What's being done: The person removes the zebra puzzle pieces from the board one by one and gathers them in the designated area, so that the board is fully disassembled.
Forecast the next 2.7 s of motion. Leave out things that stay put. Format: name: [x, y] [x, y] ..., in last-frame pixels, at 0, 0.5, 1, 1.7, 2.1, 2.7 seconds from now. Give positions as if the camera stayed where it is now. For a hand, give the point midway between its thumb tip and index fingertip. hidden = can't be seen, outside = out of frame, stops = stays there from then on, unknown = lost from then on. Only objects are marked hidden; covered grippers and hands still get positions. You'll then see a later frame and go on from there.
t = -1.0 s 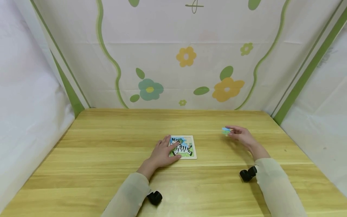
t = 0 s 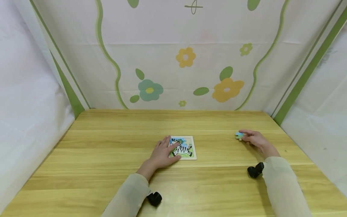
right hand: [243, 135] [241, 136] [242, 136] [244, 133] [236, 126] [205, 126]

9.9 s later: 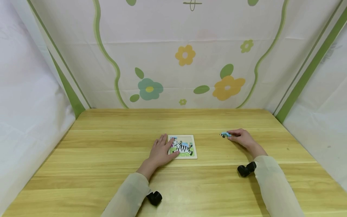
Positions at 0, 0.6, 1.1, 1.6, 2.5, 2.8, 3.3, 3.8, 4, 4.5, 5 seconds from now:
right hand: [230, 135] [230, 132] [222, 128] [197, 129] [179, 139] [178, 142] [176, 143] [176, 143] [175, 143] [176, 142] [175, 139]

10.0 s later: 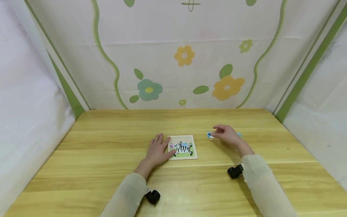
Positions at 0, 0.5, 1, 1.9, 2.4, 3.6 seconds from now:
right hand: [213, 132] [200, 135] [192, 143] [190, 147] [190, 147] [193, 141]

